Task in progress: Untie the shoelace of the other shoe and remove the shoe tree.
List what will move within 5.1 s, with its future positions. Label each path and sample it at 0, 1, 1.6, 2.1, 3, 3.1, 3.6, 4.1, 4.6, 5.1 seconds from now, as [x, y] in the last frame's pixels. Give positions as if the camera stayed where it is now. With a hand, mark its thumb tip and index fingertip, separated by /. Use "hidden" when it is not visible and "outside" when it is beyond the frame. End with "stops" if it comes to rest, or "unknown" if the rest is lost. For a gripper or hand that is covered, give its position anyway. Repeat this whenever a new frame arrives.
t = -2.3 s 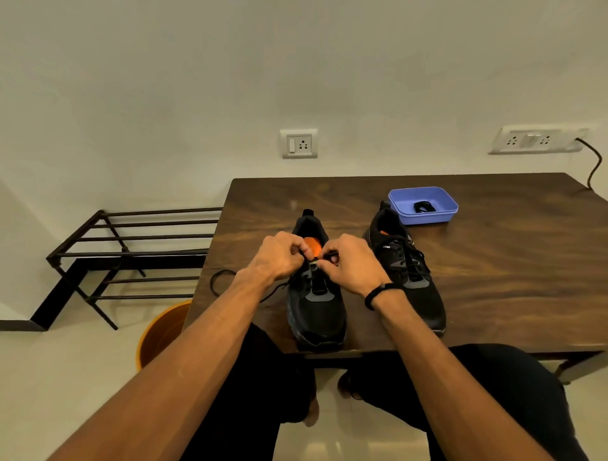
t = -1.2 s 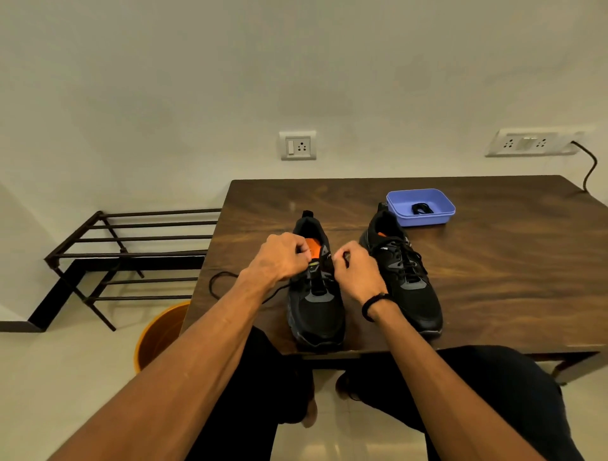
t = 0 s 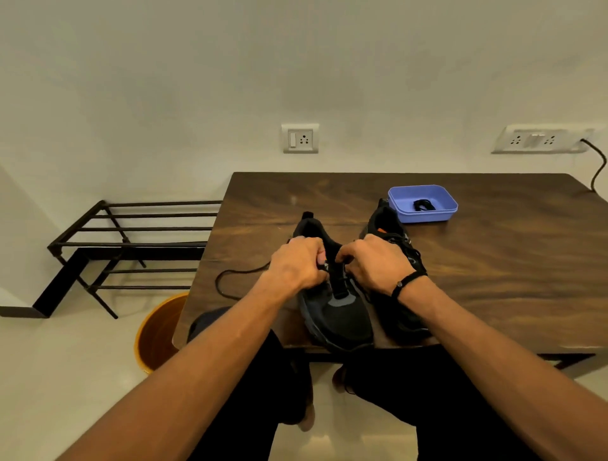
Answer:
black sneaker with orange insole: [333, 290] [317, 283] [317, 283] [316, 280] [316, 284] [317, 282] [301, 275] [309, 281] stops
black shoelace: [323, 269] [316, 264] [315, 263] [284, 252] [315, 266] [318, 260] [304, 247] [283, 255] [326, 266] [313, 259]
left hand: [327, 273]/[320, 262] [319, 260]/[317, 253] [318, 264]/[320, 251] [269, 215]/[261, 204] [316, 267]/[317, 264] [317, 257]/[321, 258] [296, 230]/[303, 232] [282, 230]/[279, 215] [316, 260]/[317, 258] [308, 253]/[315, 252]
right hand: [349, 261]/[334, 254] [337, 259]/[325, 253] [341, 258]/[322, 252] [340, 257]/[323, 252] [341, 260]/[324, 253] [341, 258]/[324, 253] [312, 264]/[322, 251] [314, 270]/[312, 269] [336, 266]/[347, 280] [317, 264]/[319, 248]

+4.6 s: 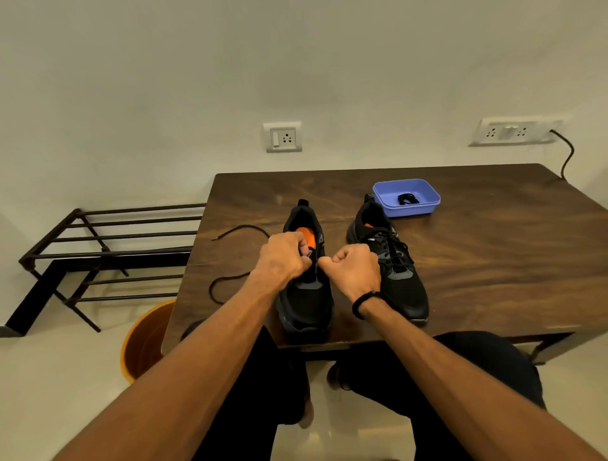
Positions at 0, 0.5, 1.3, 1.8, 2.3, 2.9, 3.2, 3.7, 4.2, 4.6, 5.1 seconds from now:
black shoelace: [315, 263] [302, 257] [307, 256] [315, 250] [302, 256] [321, 238] [322, 238] [306, 263] [325, 242] [326, 256] [315, 263]
left hand: [305, 258]/[306, 255] [297, 251]/[304, 250] [303, 254]/[309, 247] [299, 269]/[304, 255] [295, 268]/[298, 253] [299, 267]/[303, 256] [300, 268]/[303, 256] [290, 271]/[303, 256] [291, 272]/[303, 256] [297, 269]/[301, 257] [317, 264]/[312, 264]
right hand: [325, 262]/[337, 276] [307, 261]/[308, 246] [316, 255]/[313, 245] [336, 239]/[340, 245] [306, 262]/[299, 244] [346, 217]/[345, 214] [324, 223]/[323, 212] [315, 265]/[317, 258] [343, 216]/[336, 215] [342, 215]/[337, 218] [334, 246]/[317, 233]

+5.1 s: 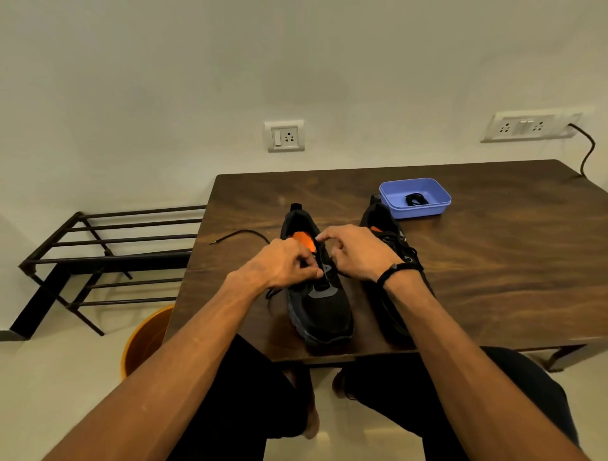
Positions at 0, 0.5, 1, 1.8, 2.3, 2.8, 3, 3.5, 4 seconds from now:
black sneaker with orange insole: [316, 283] [303, 276] [308, 284] stops
black shoelace: [318, 271] [309, 268] [302, 275] [285, 265] [283, 268] [306, 271] [284, 271] [310, 272] [278, 268]
left hand: [320, 272]/[315, 271] [309, 266]/[309, 267] [308, 278]/[303, 274] [296, 261]/[291, 244] [291, 244]/[293, 248] [313, 272]/[312, 267] [293, 239]/[295, 242] [319, 269]/[310, 256] [262, 225]/[264, 208]
right hand: [338, 253]/[320, 239] [343, 267]/[324, 252] [307, 278]/[311, 261] [311, 286]/[316, 259] stops

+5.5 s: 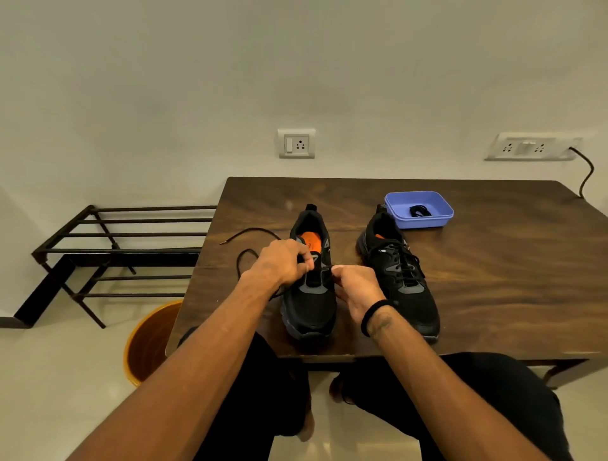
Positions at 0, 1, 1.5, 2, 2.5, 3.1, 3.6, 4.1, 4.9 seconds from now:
black sneaker with orange insole: [310, 281] [315, 280] [311, 281] [318, 279] [316, 280] [317, 279] [323, 287] [316, 288] [314, 290]
black shoelace: [318, 273] [326, 263] [314, 262] [339, 261] [303, 274] [329, 250] [326, 262] [328, 264] [318, 288]
left hand: [309, 265]/[311, 266] [303, 268]/[311, 265] [302, 279]/[313, 267] [302, 276]/[312, 266] [300, 276]/[307, 262] [301, 277]/[311, 267] [305, 284]/[318, 273] [296, 274]/[310, 276] [326, 299]/[316, 297]
right hand: [334, 271]/[331, 269] [334, 254]/[348, 241] [319, 264]/[322, 271] [382, 230]/[381, 228] [310, 274]/[313, 259] [354, 234]/[348, 239] [340, 248]/[335, 255] [342, 258]/[347, 252] [334, 279]/[312, 267]

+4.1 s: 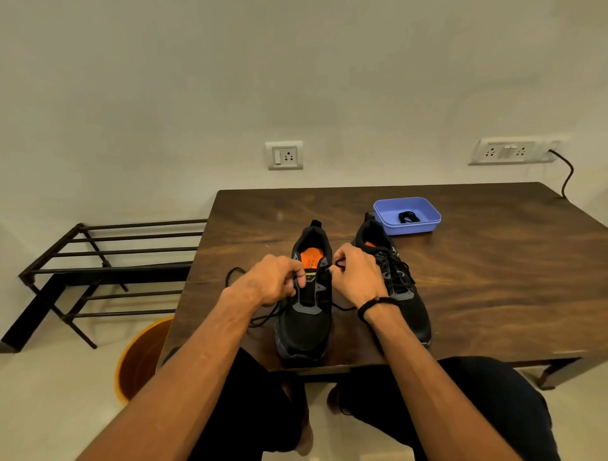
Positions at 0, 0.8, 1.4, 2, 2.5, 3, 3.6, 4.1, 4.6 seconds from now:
black sneaker with orange insole: [307, 299] [305, 301] [290, 296] [293, 295] [294, 296] [295, 295] [297, 294] [298, 293] [293, 291]
black shoelace: [318, 275] [308, 299] [282, 285] [290, 292] [265, 275] [289, 287] [263, 296] [268, 288] [291, 289]
left hand: [286, 286]/[300, 287] [317, 310]/[306, 308] [296, 273]/[289, 283] [295, 301]/[296, 298] [231, 240]/[239, 248] [304, 286]/[298, 285] [289, 269]/[293, 252] [277, 235]/[282, 237] [290, 294]/[302, 269]
right hand: [331, 268]/[336, 262] [324, 290]/[302, 278] [288, 315]/[306, 279] [281, 312]/[301, 275] [285, 311]/[306, 278] [285, 311]/[304, 277] [289, 310]/[306, 273] [292, 313]/[309, 282] [295, 290]/[294, 296]

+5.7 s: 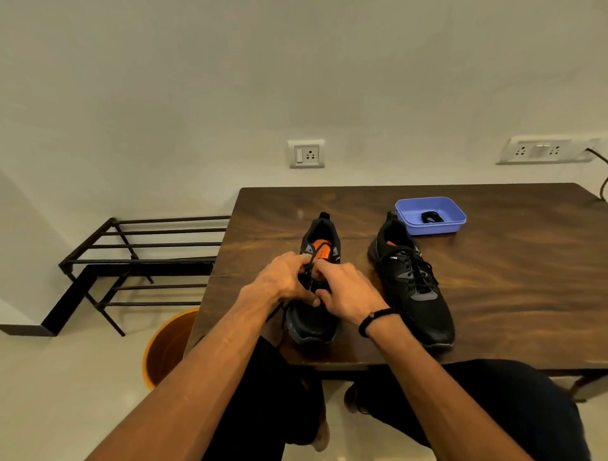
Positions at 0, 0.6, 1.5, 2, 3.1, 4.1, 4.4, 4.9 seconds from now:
black sneaker with orange insole: [314, 287] [318, 286] [321, 287] [322, 287] [332, 287] [329, 288] [330, 290] [324, 293]
black shoelace: [313, 261] [341, 245] [324, 269] [345, 254] [352, 260] [335, 282] [363, 277] [332, 235]
left hand: [317, 304]/[314, 274] [319, 302]/[317, 265] [323, 305]/[318, 270] [323, 305]/[320, 268] [332, 306]/[325, 270] [337, 299]/[317, 276] [336, 277]/[325, 278] [322, 235]/[320, 225]
right hand: [318, 290]/[314, 274] [363, 234]/[354, 236] [324, 291]/[328, 288] [329, 262]/[338, 266] [367, 250]/[359, 250] [328, 292]/[344, 283] [371, 266]/[365, 271] [315, 244]/[321, 258]

